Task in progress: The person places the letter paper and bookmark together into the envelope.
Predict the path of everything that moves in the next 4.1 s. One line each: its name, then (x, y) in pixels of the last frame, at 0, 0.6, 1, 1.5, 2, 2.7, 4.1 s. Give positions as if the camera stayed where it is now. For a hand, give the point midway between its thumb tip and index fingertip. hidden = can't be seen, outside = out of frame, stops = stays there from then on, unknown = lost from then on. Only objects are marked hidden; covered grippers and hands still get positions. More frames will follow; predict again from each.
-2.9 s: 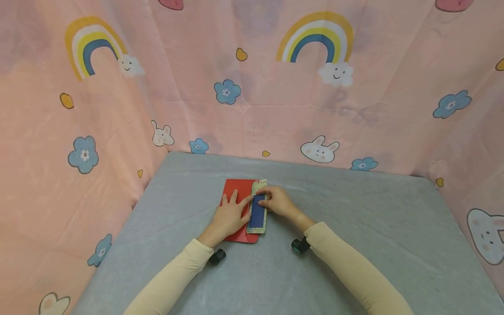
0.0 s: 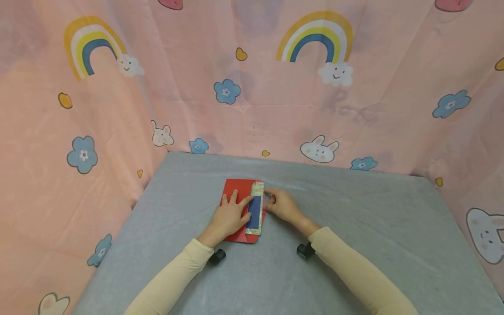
right hand: (271, 198) (269, 198) (268, 199) (266, 199) (264, 199) (261, 198) (258, 198)

